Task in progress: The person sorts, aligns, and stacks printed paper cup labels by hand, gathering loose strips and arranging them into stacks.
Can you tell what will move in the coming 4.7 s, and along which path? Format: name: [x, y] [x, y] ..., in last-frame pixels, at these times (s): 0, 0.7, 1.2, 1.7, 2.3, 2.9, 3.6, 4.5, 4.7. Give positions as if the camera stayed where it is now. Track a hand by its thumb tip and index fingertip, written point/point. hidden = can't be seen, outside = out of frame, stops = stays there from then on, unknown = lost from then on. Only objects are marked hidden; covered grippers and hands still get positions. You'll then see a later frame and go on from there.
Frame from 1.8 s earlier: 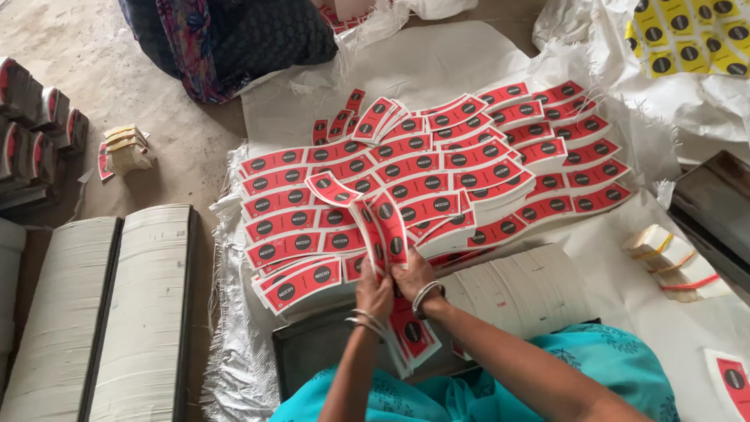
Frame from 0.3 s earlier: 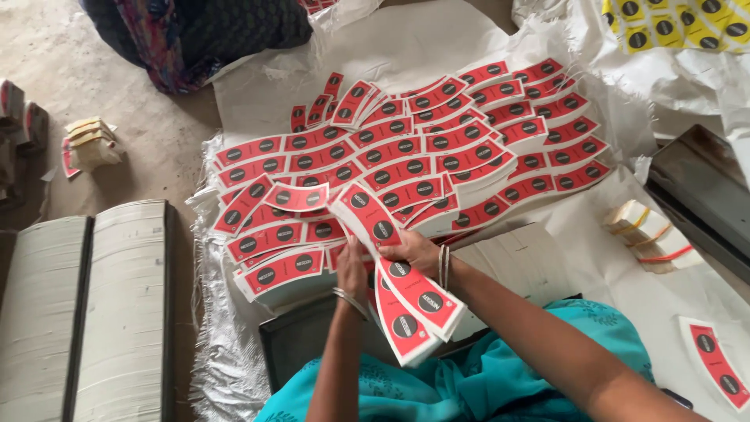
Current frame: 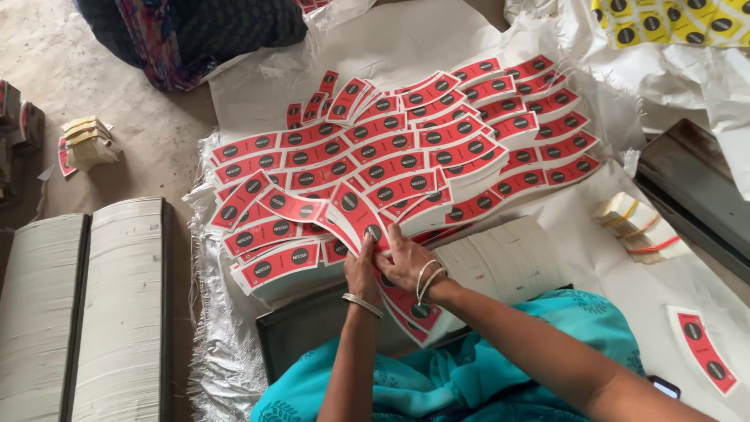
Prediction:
thick stack of red cup labels: [384, 264] [425, 309] [418, 317] [439, 313] [482, 282] [548, 399] [479, 352] [520, 359] [481, 335]
left hand: [365, 238]/[368, 233] [391, 239]/[394, 234] [388, 237]/[386, 233] [420, 243]/[416, 237] [494, 225]/[487, 208] [507, 194]/[509, 191] [442, 305]/[477, 304] [379, 260]/[391, 257] [423, 294]/[446, 307]
right hand: [376, 257]/[392, 229] [422, 327]/[412, 309] [428, 339]/[415, 328] [435, 337]/[429, 321] [492, 342]/[498, 314] [535, 403]/[518, 359] [469, 350]/[440, 348] [531, 371]/[504, 346] [496, 365]/[480, 334]

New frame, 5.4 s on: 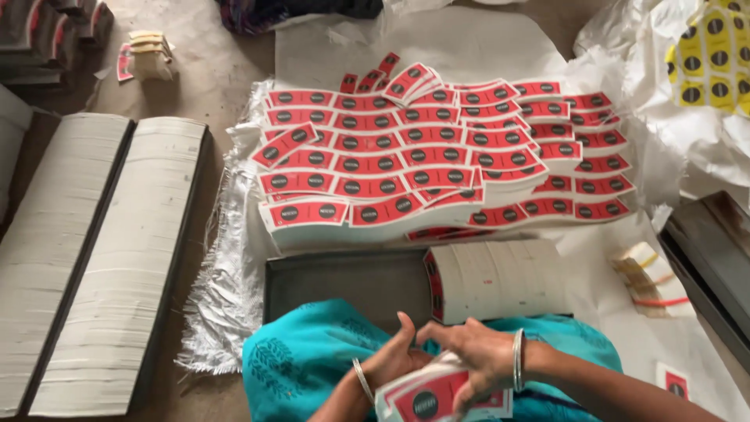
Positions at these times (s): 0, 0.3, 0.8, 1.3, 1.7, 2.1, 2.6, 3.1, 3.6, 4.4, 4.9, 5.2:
thick stack of red cup labels: [439, 393] [379, 243] [360, 180] [374, 181] [377, 182] [368, 180] [374, 183] [378, 183] [404, 264] [424, 271] [429, 284] [432, 285]
left hand: [400, 309]/[453, 341] [318, 206]/[377, 226] [326, 172]/[315, 166] [363, 205]/[354, 150] [361, 211]/[354, 154] [364, 205]/[335, 146] [367, 192]/[340, 140] [373, 204]/[353, 142] [378, 256]/[370, 205] [418, 273]/[410, 268] [411, 270]/[408, 270] [412, 272]/[413, 274]
right hand: [456, 416]/[421, 342] [407, 252]/[395, 220] [392, 200]/[370, 161] [390, 200]/[402, 134] [380, 191]/[404, 146] [363, 188]/[357, 157] [401, 199]/[395, 175] [406, 189]/[393, 165] [411, 282]/[425, 263] [440, 301]/[445, 268] [451, 364]/[451, 338] [439, 362]/[436, 327]

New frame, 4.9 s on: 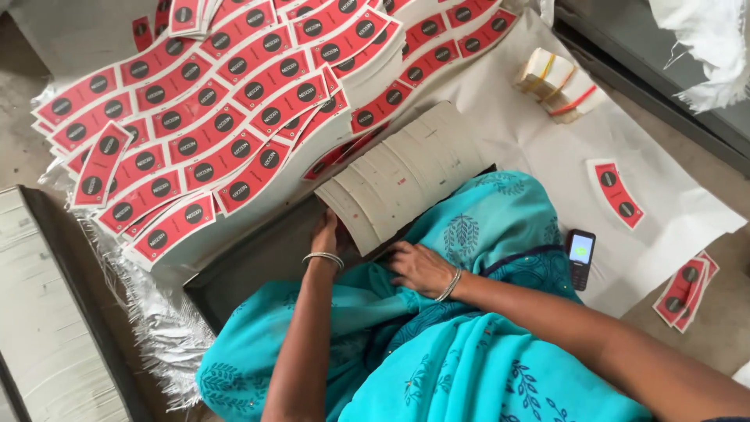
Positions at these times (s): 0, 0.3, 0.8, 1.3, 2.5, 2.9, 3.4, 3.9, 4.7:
left hand: [330, 213]/[331, 212] [330, 214]/[337, 213] [331, 220]/[333, 221] [335, 215]/[346, 218] [326, 218]/[332, 221] [329, 213]/[334, 214] [353, 226]/[344, 219] [380, 260]/[341, 223] [462, 201]/[450, 202]
right hand: [394, 286]/[383, 263] [384, 289]/[366, 261] [374, 246]/[380, 240] [351, 225]/[357, 224] [402, 246]/[400, 241] [359, 191]/[350, 176] [414, 253]/[409, 240] [407, 255]/[399, 237] [598, 240]/[596, 239]

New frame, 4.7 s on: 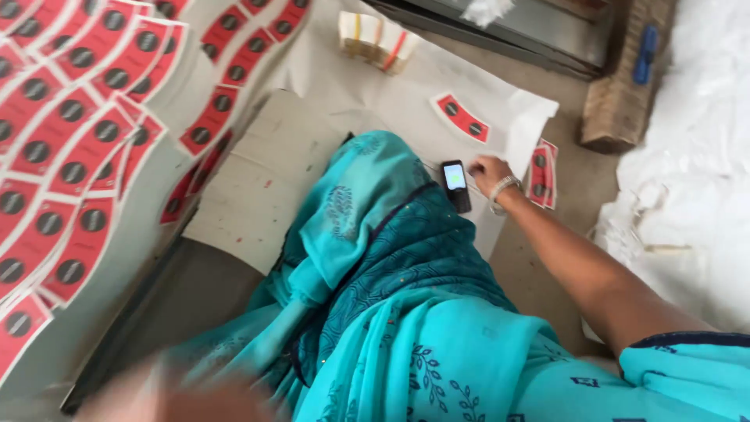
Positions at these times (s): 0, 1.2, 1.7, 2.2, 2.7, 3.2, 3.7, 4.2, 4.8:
left hand: [288, 195]/[278, 200] [335, 216]/[323, 207] [267, 234]/[253, 217] [113, 232]/[78, 217] [104, 245]/[50, 232] [3, 158]/outside outside outside outside
right hand: [472, 168]/[471, 168] [449, 164]/[441, 141] [338, 140]/[332, 135] [166, 145]/[123, 104] [21, 97]/outside [25, 105]/outside outside [23, 95]/[4, 88] [71, 349]/[18, 335]

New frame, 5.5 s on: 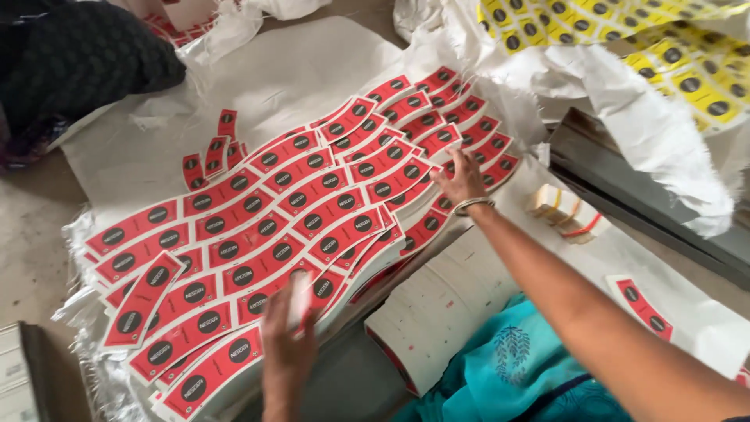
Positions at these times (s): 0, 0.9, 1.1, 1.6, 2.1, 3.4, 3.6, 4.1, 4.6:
small bunch of red cup labels: [301, 301] [416, 157] [410, 176] [276, 143] [289, 162] [370, 241] [388, 213] [428, 161] [420, 165]
sheet of joined red labels: [293, 234] [293, 234] [293, 234] [337, 194] [326, 209] [329, 242] [346, 225] [371, 203] [379, 203]
left hand: [313, 310]/[293, 274] [402, 162]/[401, 152] [397, 185]/[401, 188] [286, 156]/[279, 149] [304, 166]/[288, 160] [363, 242]/[387, 209] [376, 224]/[388, 197] [416, 183]/[425, 144] [428, 171]/[424, 160]
right hand: [429, 177]/[445, 152] [432, 177]/[444, 164] [430, 178]/[442, 158] [435, 189]/[436, 159] [440, 215]/[450, 207] [516, 225]/[509, 225] [477, 183]/[478, 179] [468, 170]/[471, 160] [539, 165]/[535, 135]

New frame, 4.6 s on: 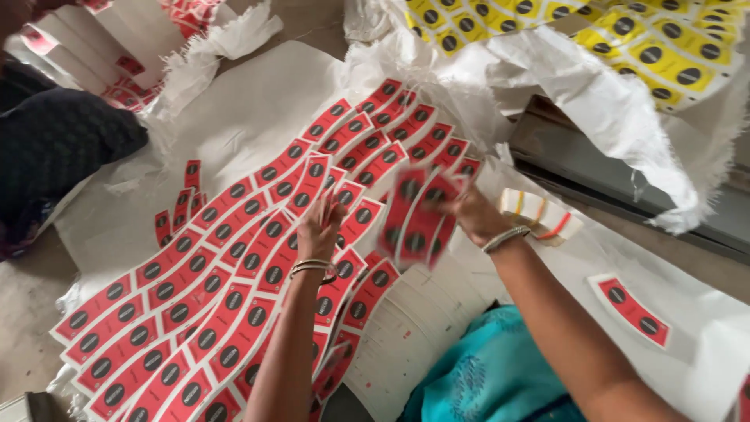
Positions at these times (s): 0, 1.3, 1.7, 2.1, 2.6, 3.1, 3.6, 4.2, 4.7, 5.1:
small bunch of red cup labels: [329, 211] outside outside outside outside outside outside [289, 400] outside outside
sheet of joined red labels: [264, 275] outside outside outside outside outside outside [241, 349] [241, 341] [241, 341]
strip of red cup labels: [361, 307] [361, 307] [361, 307] [361, 307] [361, 307] [361, 307] [361, 307] [352, 335] [343, 353] [369, 375]
left hand: [342, 214]/[340, 201] outside outside outside outside outside outside outside outside/[308, 415] outside/[334, 405]
right hand: [425, 206]/[424, 171] outside [439, 421]/outside outside outside outside [390, 421]/[381, 417] [372, 337]/[363, 309] [359, 360]/[333, 341] [379, 386]/[367, 388]

